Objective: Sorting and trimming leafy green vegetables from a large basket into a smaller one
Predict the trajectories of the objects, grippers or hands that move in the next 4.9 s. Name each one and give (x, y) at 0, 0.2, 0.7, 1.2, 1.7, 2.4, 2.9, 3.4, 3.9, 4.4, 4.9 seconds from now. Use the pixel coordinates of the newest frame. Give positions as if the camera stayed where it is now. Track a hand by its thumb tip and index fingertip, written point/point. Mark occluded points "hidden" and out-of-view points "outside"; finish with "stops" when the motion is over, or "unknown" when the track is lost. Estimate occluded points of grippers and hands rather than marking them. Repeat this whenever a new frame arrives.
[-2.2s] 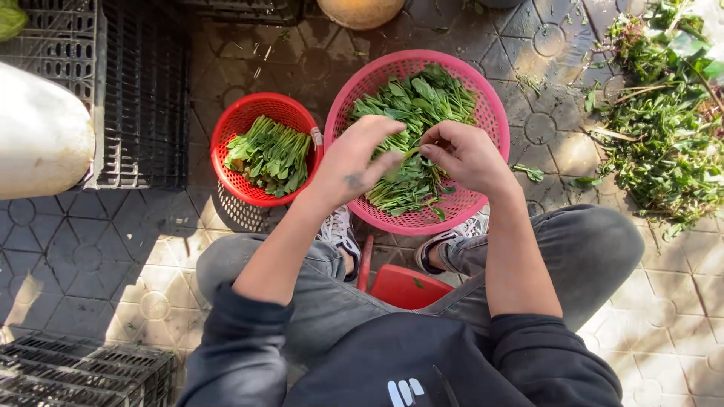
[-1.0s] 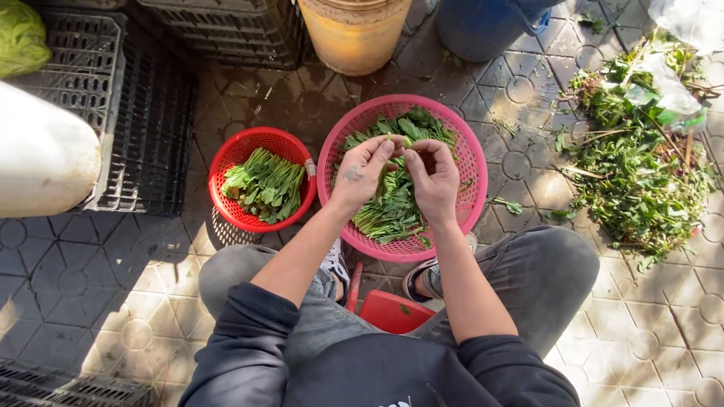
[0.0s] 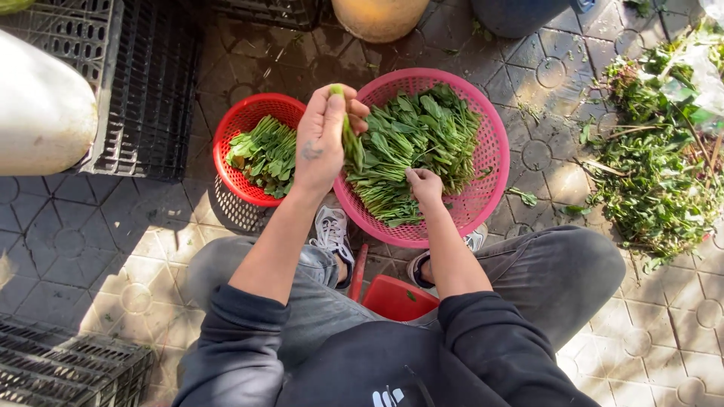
bunch of leafy green stems: (347, 130) (359, 125) (396, 152) (414, 161) (412, 164) (395, 141) (414, 153) (404, 142) (373, 127) (419, 163) (404, 150)
left hand: (341, 95)/(357, 94) (359, 95)/(375, 98) (408, 146)/(403, 157) (423, 160)/(417, 176) (421, 152)/(422, 171) (405, 132)/(404, 139) (420, 132)/(427, 139) (408, 119)/(418, 119) (383, 103)/(391, 106) (431, 158)/(425, 164) (415, 128)/(419, 130)
right hand: (410, 167)/(411, 170) (421, 164)/(421, 166) (423, 163)/(423, 157) (427, 155)/(429, 149) (498, 133)/(490, 146) (428, 161)/(425, 152) (423, 148)/(437, 138) (424, 140)/(425, 132) (412, 166)/(412, 161) (438, 158)/(440, 150) (414, 151)/(419, 143)

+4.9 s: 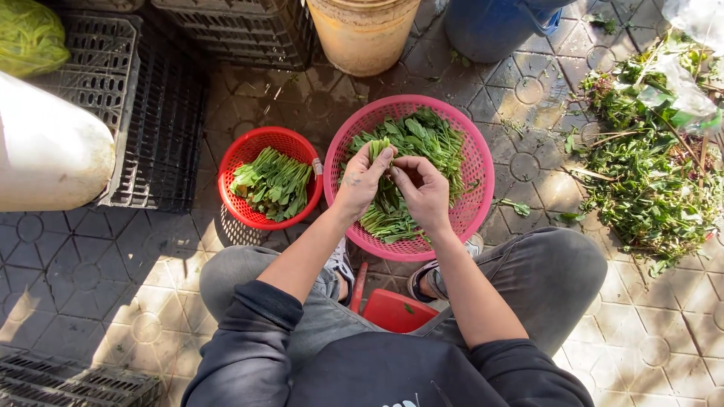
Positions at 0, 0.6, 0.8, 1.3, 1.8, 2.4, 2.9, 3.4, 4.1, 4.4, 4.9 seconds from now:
bunch of leafy green stems: (381, 167) (344, 146) (354, 150) (386, 181) (358, 183) (352, 156) (383, 171) (353, 149) (344, 152) (378, 172) (381, 165)
left hand: (389, 147)/(394, 148) (357, 130)/(361, 127) (370, 138)/(373, 145) (400, 172)/(400, 180) (377, 162)/(377, 171) (363, 142)/(367, 145) (396, 165)/(398, 165) (366, 142)/(371, 143) (362, 142)/(362, 143) (396, 163)/(396, 165) (391, 149)/(390, 151)
right hand: (391, 167)/(395, 160) (397, 190)/(395, 185) (403, 176)/(400, 169) (402, 167)/(404, 158) (407, 136)/(402, 153) (405, 175)/(406, 169) (401, 162)/(408, 150) (403, 147)/(406, 142) (425, 151)/(427, 141) (410, 161)/(413, 149) (394, 167)/(397, 163)

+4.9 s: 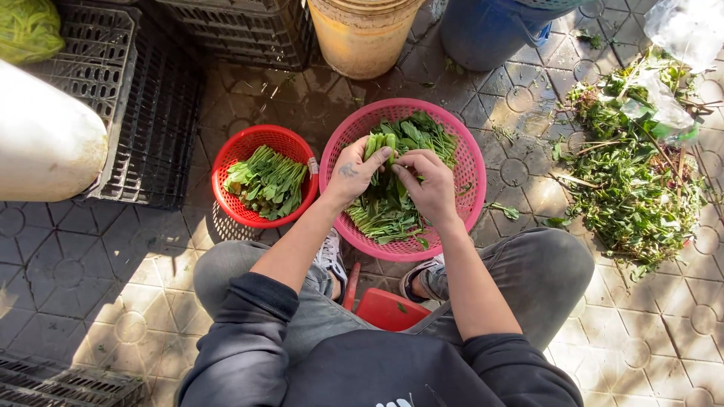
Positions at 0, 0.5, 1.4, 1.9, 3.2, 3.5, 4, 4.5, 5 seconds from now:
bunch of leafy green stems: (381, 162) (385, 162) (361, 179) (370, 233) (267, 178) (269, 178) (267, 175) hidden hidden
left hand: (391, 147)/(390, 149) (392, 144)/(390, 144) (375, 161)/(373, 158) (398, 215)/(401, 212) (279, 181)/(268, 169) (286, 183)/(269, 170) (275, 177)/(265, 165) (259, 172)/(245, 155) (353, 169)/(352, 137)
right hand: (394, 164)/(397, 160) (425, 160)/(440, 138) (374, 182)/(374, 175) (385, 194)/(381, 190) (392, 185)/(395, 180) (384, 192)/(387, 186) (401, 182)/(405, 176) (388, 194)/(388, 189) (399, 196)/(400, 188)

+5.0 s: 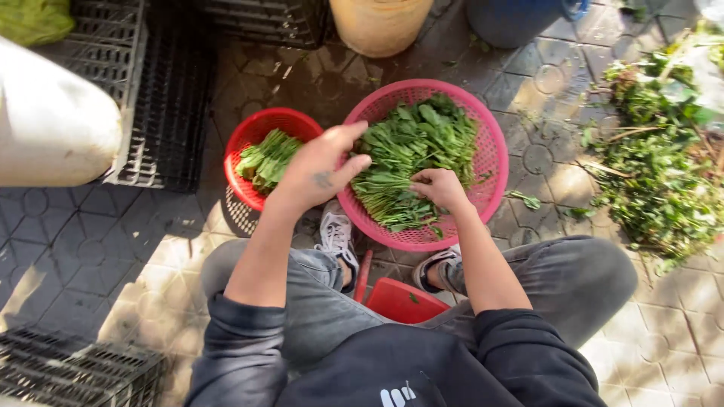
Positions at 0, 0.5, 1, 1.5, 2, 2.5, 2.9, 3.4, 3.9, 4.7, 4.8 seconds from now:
bunch of leafy green stems: hidden (399, 181) (364, 168) (383, 148) (382, 145) (334, 146) (389, 135) (406, 155) (392, 147) (330, 132) (340, 131)
left hand: (362, 161)/(362, 127) (405, 163)/(414, 154) (373, 146)/(384, 145) (387, 133)/(396, 135) (387, 131)/(399, 134) (332, 112)/(341, 118) (397, 125)/(397, 136) (417, 147)/(422, 147) (401, 132)/(407, 134) (330, 101)/(340, 108) (351, 104)/(357, 108)
right hand: (411, 184)/(412, 176) (434, 152)/(434, 141) (389, 221)/(386, 217) (410, 151)/(419, 138) (390, 155)/(390, 146) (448, 167)/(458, 164) (455, 138)/(457, 134) (421, 142)/(425, 141) (396, 157)/(404, 147) (418, 149)/(419, 144) (419, 142)/(422, 138)

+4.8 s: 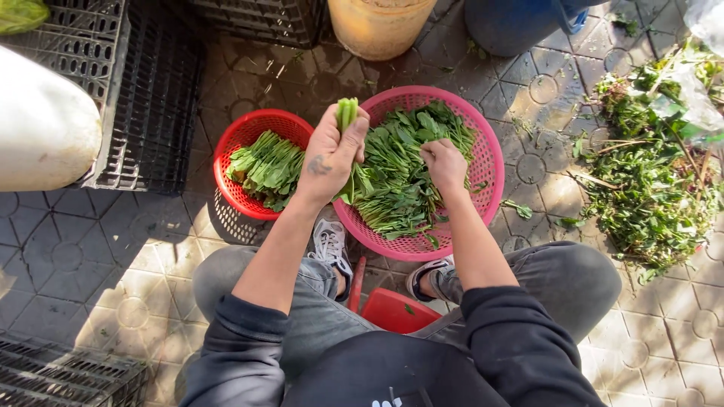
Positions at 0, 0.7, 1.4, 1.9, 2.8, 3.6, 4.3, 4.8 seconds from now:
bunch of leafy green stems: (350, 147) (403, 178) (348, 150) (397, 162) (351, 157) (399, 173) (390, 191) hidden
left hand: (363, 119)/(368, 123) (418, 176)/(416, 173) (364, 126)/(370, 128) (413, 154)/(413, 154) (375, 138)/(378, 148) (415, 170)/(412, 171) (405, 184)/(416, 173) (401, 154)/(402, 131)
right hand: (419, 152)/(422, 148) (416, 168)/(418, 162) (392, 150)/(392, 148) (426, 149)/(425, 143) (404, 162)/(403, 155) (420, 158)/(416, 152) (394, 164)/(383, 151) (356, 89)/(348, 84)

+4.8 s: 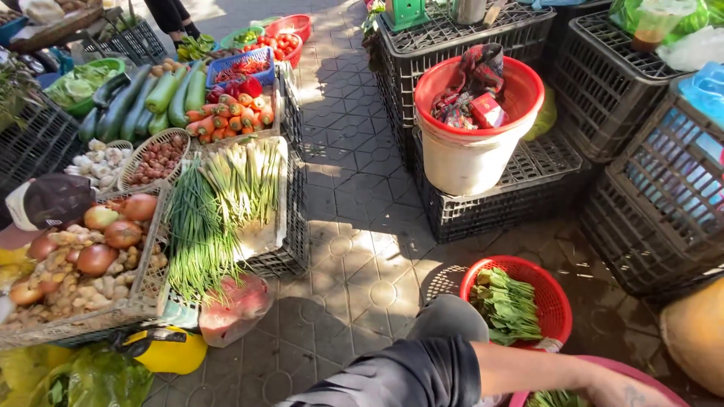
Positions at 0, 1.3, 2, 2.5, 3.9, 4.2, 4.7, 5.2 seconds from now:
small red plastic basket: (516, 308) (516, 308) (517, 291) (499, 304) (525, 297) stops
bunch of leafy green stems: hidden (500, 293) (509, 304) (500, 309) hidden hidden hidden hidden
single leafy green stem: hidden hidden hidden hidden hidden outside outside (635, 387)
left hand: outside (511, 300)/(511, 280) (523, 295)/(518, 271) (510, 306)/(493, 283) (497, 289)/(499, 264) (549, 281)/(559, 255) outside (644, 384)/(648, 392)
right hand: (684, 364)/(679, 353) outside (528, 306)/(525, 333) (504, 319)/(511, 329) outside outside outside outside

